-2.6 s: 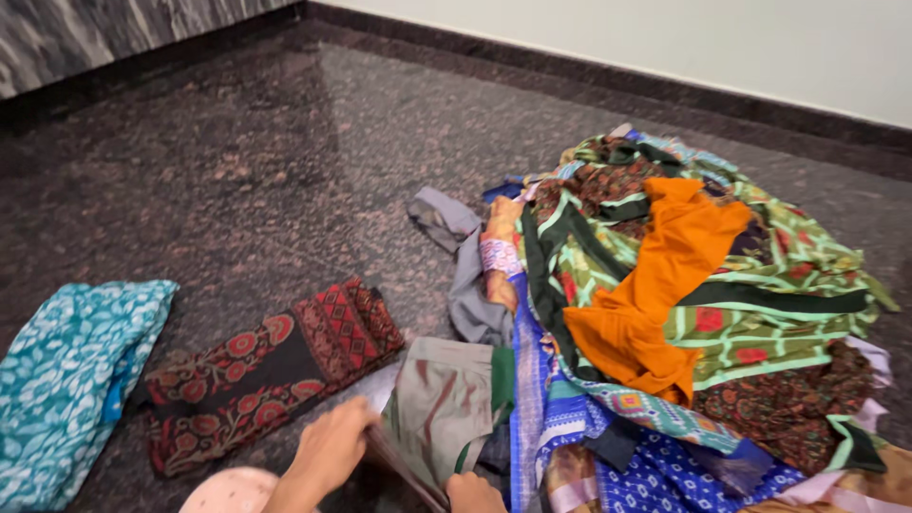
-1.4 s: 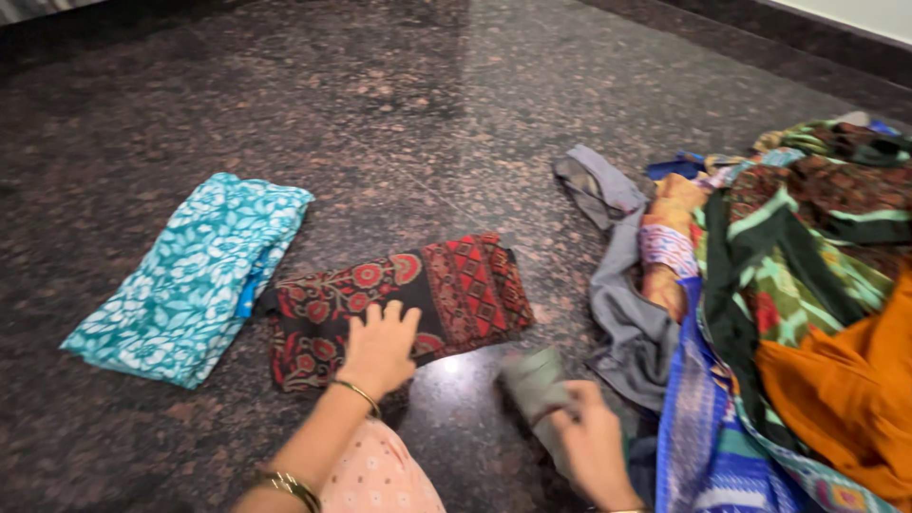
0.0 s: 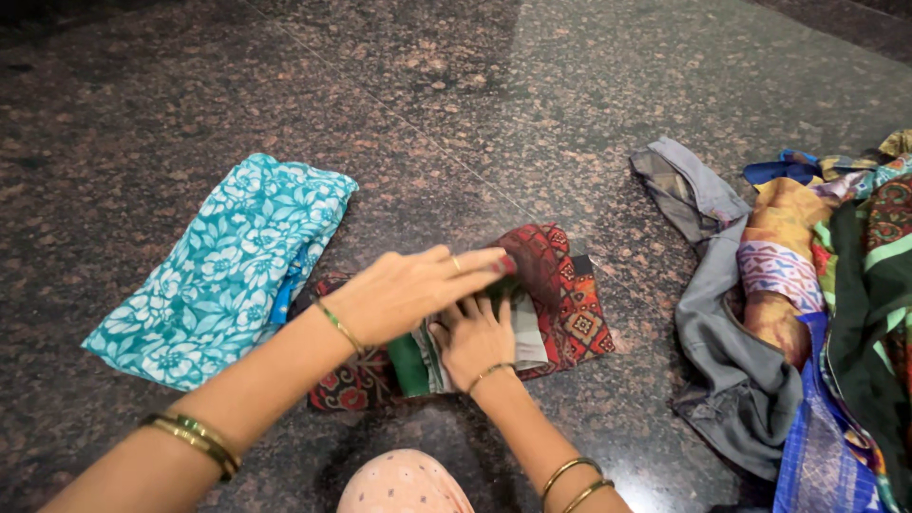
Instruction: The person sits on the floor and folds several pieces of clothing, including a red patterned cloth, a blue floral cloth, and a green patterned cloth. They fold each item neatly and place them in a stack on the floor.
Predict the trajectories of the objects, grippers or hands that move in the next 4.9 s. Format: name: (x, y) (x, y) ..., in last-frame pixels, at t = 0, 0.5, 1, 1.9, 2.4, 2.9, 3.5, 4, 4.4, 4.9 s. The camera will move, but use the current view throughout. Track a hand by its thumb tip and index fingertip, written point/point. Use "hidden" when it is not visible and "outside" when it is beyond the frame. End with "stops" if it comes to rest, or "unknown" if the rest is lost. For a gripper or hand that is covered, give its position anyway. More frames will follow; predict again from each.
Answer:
red and black patterned cloth: (456, 325) (459, 325) (453, 336) (385, 347) hidden hidden hidden hidden hidden hidden
left hand: (438, 301)/(497, 272) (426, 422)/(486, 415) (377, 383)/(310, 367) (366, 278)/(353, 274) unknown
right hand: (442, 323)/(451, 299) (541, 357)/(595, 330) (570, 316)/(594, 325) (495, 215)/(527, 199) unknown

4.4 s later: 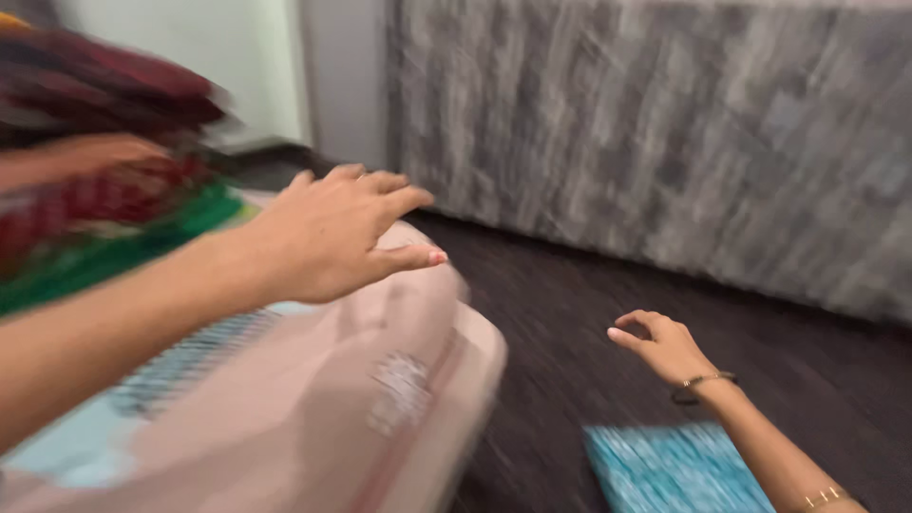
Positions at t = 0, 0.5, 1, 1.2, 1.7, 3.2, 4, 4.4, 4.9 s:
blue floral cloth: (677, 473) (691, 491) (680, 505) outside outside outside outside outside hidden
left hand: (435, 266)/(422, 208) outside/(654, 484) outside outside (672, 474)/(672, 467) unknown
right hand: (621, 342)/(629, 332) outside outside outside outside (314, 157)/(341, 108) (294, 243)/(305, 196) (655, 340)/(646, 303) unknown

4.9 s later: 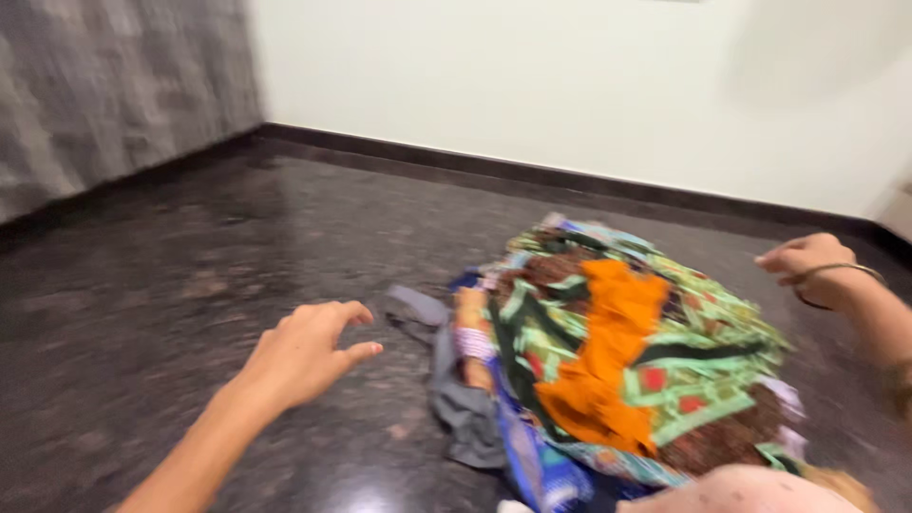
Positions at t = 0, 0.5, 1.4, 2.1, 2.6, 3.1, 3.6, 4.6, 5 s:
orange blouse: (606, 353) (606, 353) (823, 245) (813, 384) (857, 469) stops
green checked saree with dark border: (677, 356) (677, 356) (677, 356) (696, 251) (689, 214) (741, 227) (596, 338) (722, 376) (770, 422)
left hand: (378, 352)/(363, 322) (515, 372)/(510, 354) (603, 404)/(588, 368) (610, 362)/(606, 338) (637, 366)/(634, 356) (482, 382)/(500, 369) (254, 275)/(221, 266) (624, 335)/(609, 321) (640, 338)/(621, 314)
right hand: (755, 262)/(767, 267) outside (883, 292)/(902, 278) (705, 449)/(694, 445) (641, 323)/(631, 306) (623, 410)/(609, 392) (775, 231)/(754, 227) (744, 205)/(719, 206) (719, 223)/(690, 234)

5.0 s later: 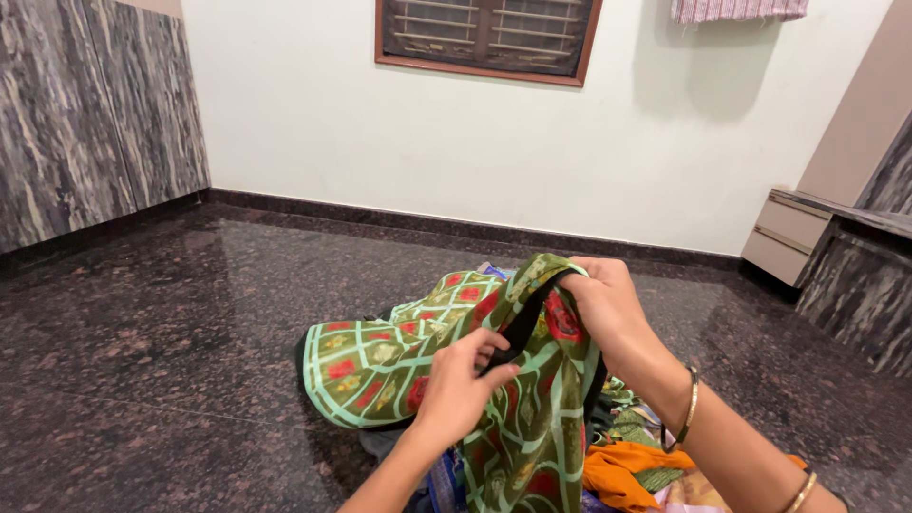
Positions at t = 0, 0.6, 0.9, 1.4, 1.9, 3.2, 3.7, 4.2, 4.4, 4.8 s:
green checked saree with dark border: (513, 370) (502, 386) (450, 335) (483, 396) (452, 356) (423, 346) (462, 403) (464, 396) (465, 396) (483, 376)
left hand: (510, 370)/(498, 351) (533, 256)/(543, 256) (250, 148)/(253, 143) (538, 312)/(536, 283) (310, 202)/(319, 183) (224, 208)/(218, 186) (502, 317)/(510, 295) (506, 295)/(517, 303) (511, 299)/(512, 308) (517, 314)/(518, 311)
right hand: (559, 276)/(541, 284) (533, 302)/(522, 287) (640, 307)/(628, 295) (556, 276)/(552, 265) (592, 321)/(588, 312) (663, 299)/(649, 278) (544, 307)/(536, 293) (523, 322)/(519, 296) (543, 293)/(529, 280) (560, 276)/(547, 281)

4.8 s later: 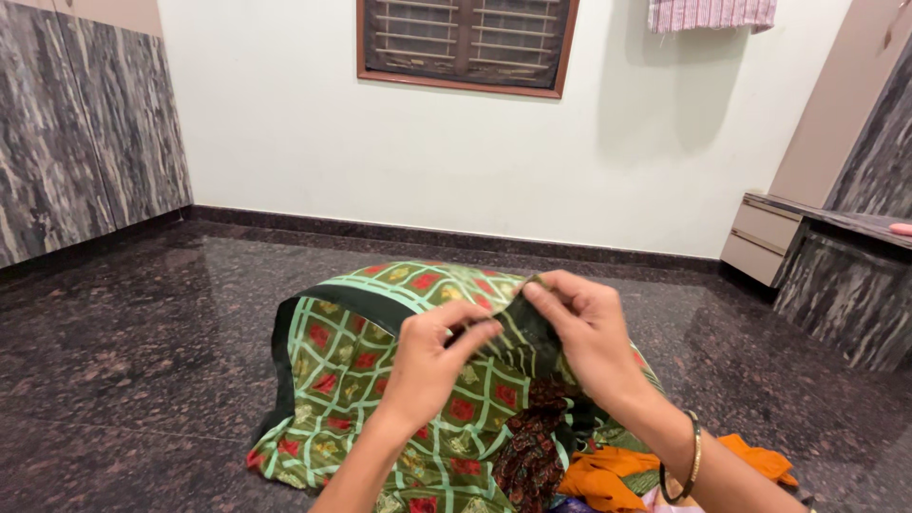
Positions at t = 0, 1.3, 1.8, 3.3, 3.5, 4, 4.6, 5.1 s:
green checked saree with dark border: (456, 392) (486, 361) (506, 371) (501, 405) (522, 419) (516, 409) (519, 432) (513, 434)
left hand: (489, 328)/(490, 325) (532, 229)/(521, 223) (442, 310)/(445, 299) (471, 309)/(475, 318) (518, 329)/(519, 321) (477, 337)/(473, 323) (410, 304)/(423, 290) (511, 350)/(500, 341)
right hand: (529, 289)/(517, 294) (535, 226)/(532, 228) (787, 301)/(759, 302) (632, 304)/(658, 283) (527, 317)/(521, 303) (622, 309)/(617, 311) (673, 291)/(688, 296) (547, 342)/(535, 318)

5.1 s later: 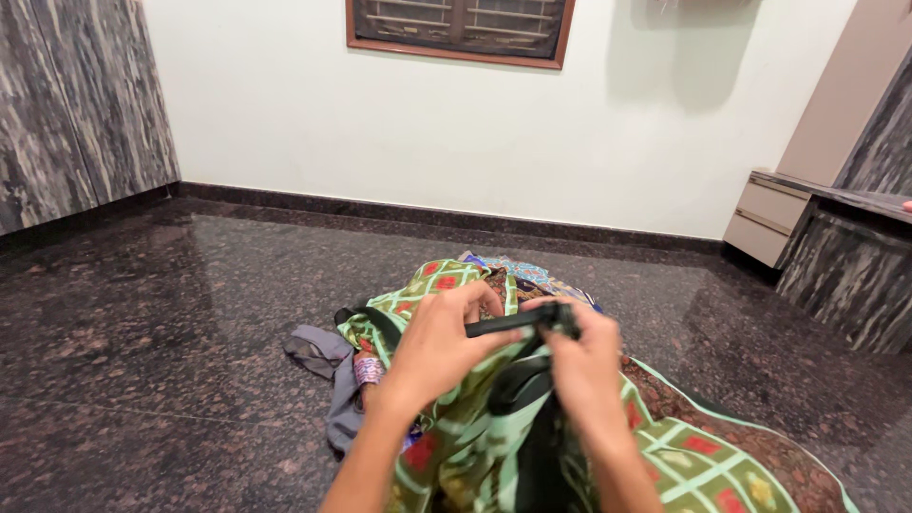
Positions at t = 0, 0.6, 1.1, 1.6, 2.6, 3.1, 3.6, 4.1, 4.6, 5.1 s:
green checked saree with dark border: (499, 420) (477, 389) (523, 383) (508, 416) (540, 384) (517, 401) (515, 414) (531, 384) (460, 349) (505, 381)
left hand: (499, 332)/(488, 322) (196, 255)/(219, 249) (339, 270)/(364, 236) (507, 304)/(509, 296) (325, 281)/(332, 262) (503, 274)/(500, 287) (505, 309)/(494, 293) (368, 287)/(375, 273) (146, 124)/(94, 88) (482, 260)/(488, 246)
right hand: (538, 323)/(526, 298) (683, 287)/(679, 278) (831, 280)/(839, 289) (523, 312)/(527, 303) (782, 273)/(816, 299) (624, 312)/(647, 294) (563, 319)/(558, 314) (694, 337)/(690, 330) (769, 299)/(767, 311) (624, 298)/(651, 269)

